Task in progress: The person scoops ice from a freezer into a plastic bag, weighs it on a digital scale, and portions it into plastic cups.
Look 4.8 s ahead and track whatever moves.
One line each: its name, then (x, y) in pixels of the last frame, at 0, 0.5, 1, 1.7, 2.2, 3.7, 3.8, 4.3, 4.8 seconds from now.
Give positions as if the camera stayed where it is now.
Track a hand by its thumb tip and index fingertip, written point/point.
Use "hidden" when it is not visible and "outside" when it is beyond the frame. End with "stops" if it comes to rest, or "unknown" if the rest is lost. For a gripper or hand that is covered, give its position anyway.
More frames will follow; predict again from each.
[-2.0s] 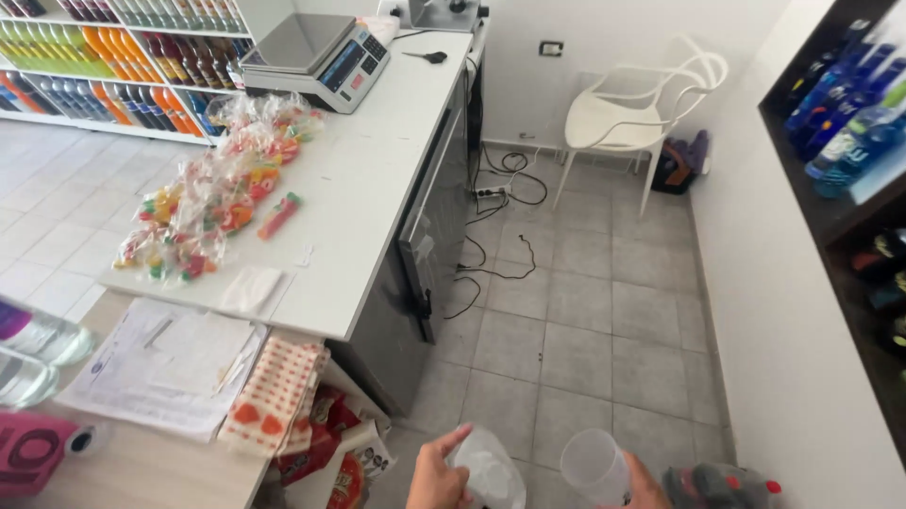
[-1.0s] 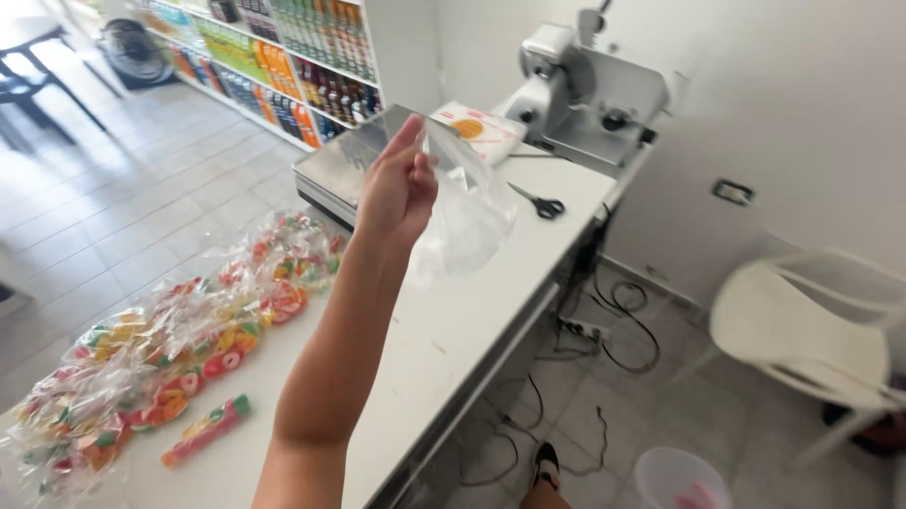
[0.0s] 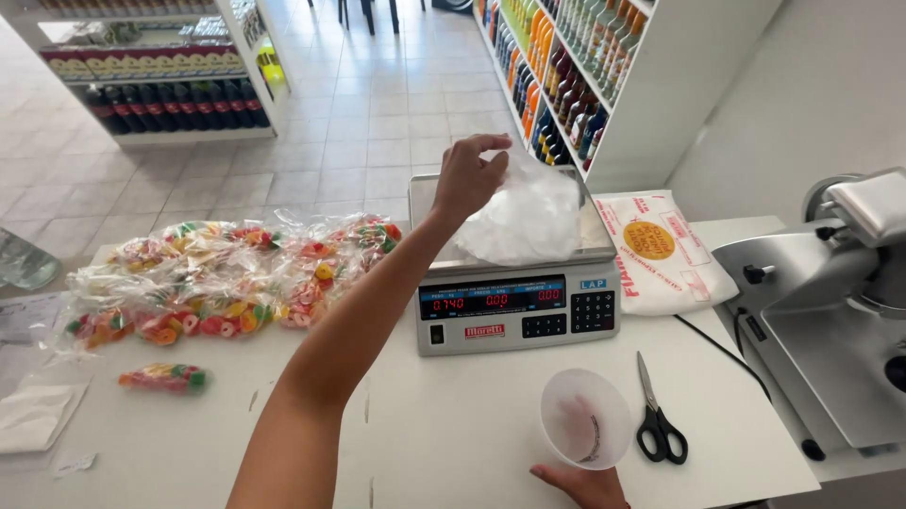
clear plastic bag of ice: (521, 215) (534, 256) (521, 266) (513, 260) (511, 261) (541, 204) (547, 203) (561, 165) (560, 162)
small cluster of clear ice cubes: hidden hidden (652, 344) (652, 344) (652, 344) (652, 344) (652, 344) (617, 360) (600, 369)
left hand: (503, 155)/(508, 131) (538, 290)/(565, 270) (560, 353)/(601, 318) (578, 311)/(590, 293) (595, 302)/(590, 300) (552, 122)/(548, 140) (565, 137)/(554, 144) (535, 112)/(508, 85) (510, 113)/(492, 83)
right hand: (536, 470)/(578, 417) (553, 316)/(563, 314) (553, 338)/(549, 314) (576, 315)/(574, 313) (567, 311)/(573, 311) (571, 167)/(561, 157) (590, 182)/(582, 158) (606, 437)/(589, 371) (590, 409)/(593, 387)

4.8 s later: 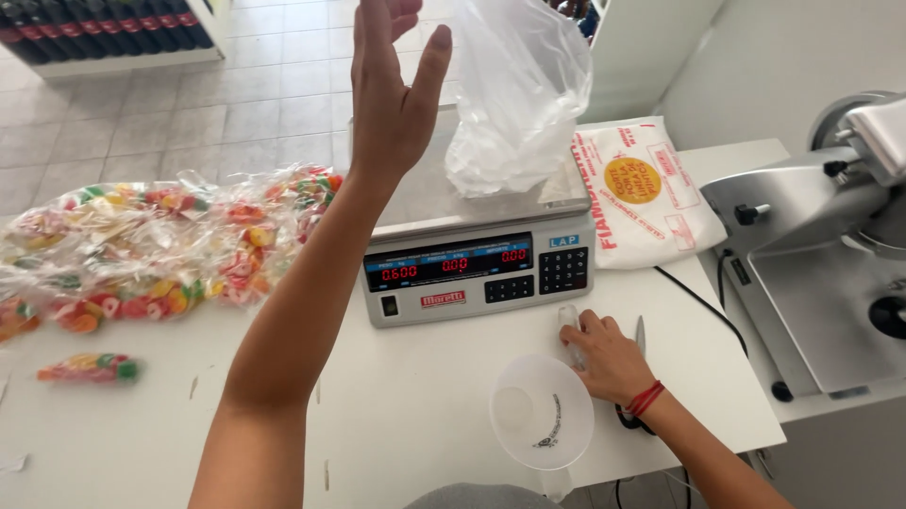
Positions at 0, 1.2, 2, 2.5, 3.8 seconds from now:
clear plastic bag of ice: (512, 102) (503, 125) (520, 103) (518, 98) (515, 94)
translucent plastic measuring jug: (541, 414) (541, 414) (541, 414) (541, 414) (560, 395)
single clear ice piece: (601, 376) (601, 376) (546, 324) hidden hidden
left hand: (438, 32)/outside (488, 73)/(505, 74) (469, 102)/(509, 60) (487, 98)/(496, 86) (461, 96)/(469, 53)
right hand: (562, 368)/(567, 345) (506, 53)/(505, 46) (566, 363)/(535, 339) (586, 247)/(576, 247) (586, 479)/(583, 440)

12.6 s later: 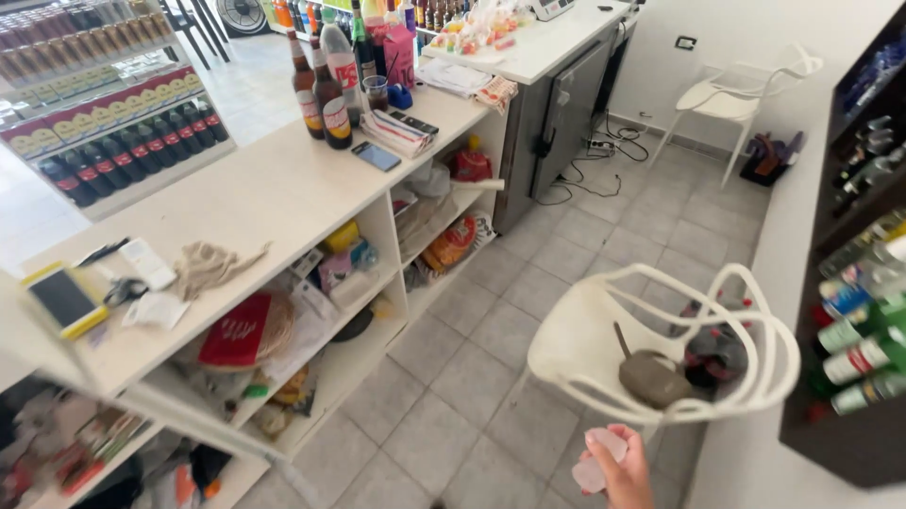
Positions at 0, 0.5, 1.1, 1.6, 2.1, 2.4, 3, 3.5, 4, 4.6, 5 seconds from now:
clear plastic bag of ice: hidden outside outside outside outside outside outside outside outside outside (523, 33)
handful of ice chunks: (599, 460) (607, 251) (611, 132) (607, 4) outside outside hidden hidden hidden hidden hidden

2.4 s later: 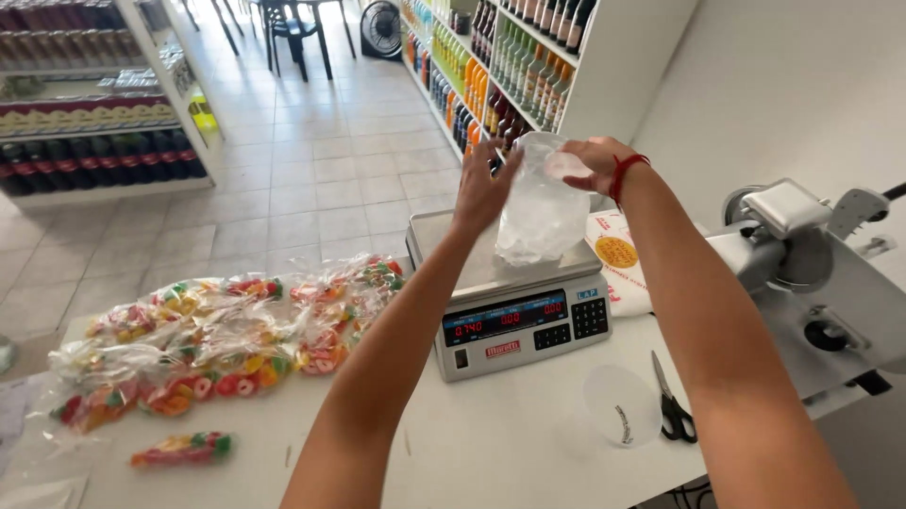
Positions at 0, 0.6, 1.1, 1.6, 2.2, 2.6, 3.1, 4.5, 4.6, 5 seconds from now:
clear plastic bag of ice: (541, 202) (537, 205) (541, 208) (544, 222) (323, 332) outside outside hidden hidden hidden
left hand: (523, 158)/(502, 148) (517, 150)/(539, 168) (494, 156)/(519, 165) (538, 188)/(533, 172) (263, 247)/(269, 259) outside outside unknown
right hand: (555, 151)/(571, 151) (555, 159)/(570, 160) (567, 164)/(571, 157) (559, 187)/(563, 183) (352, 310)/(379, 310) outside outside unknown

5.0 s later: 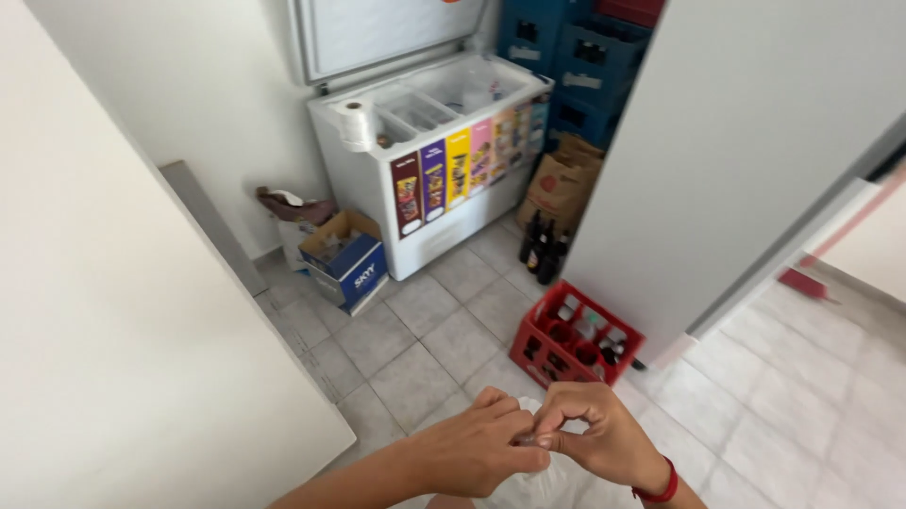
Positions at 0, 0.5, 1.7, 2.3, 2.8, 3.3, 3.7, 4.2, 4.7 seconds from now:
clear plastic bag of ice: (527, 474) (505, 212) (449, 93) stops
left hand: (516, 451)/(524, 468) (502, 204)/(503, 208) (438, 89)/(435, 93) (442, 87)/(444, 91) (450, 98)/(449, 99) (441, 93)/(443, 90) (442, 93)/(445, 91) (445, 94)/(443, 92) (450, 93)/(434, 91)
right hand: (529, 437)/(539, 443) (512, 189)/(508, 193) (456, 84)/(459, 85) (444, 83)/(446, 82) (446, 81)/(449, 81) (446, 83)/(446, 83) (444, 82)/(447, 83) (446, 87)/(448, 88) (446, 90)/(450, 94)

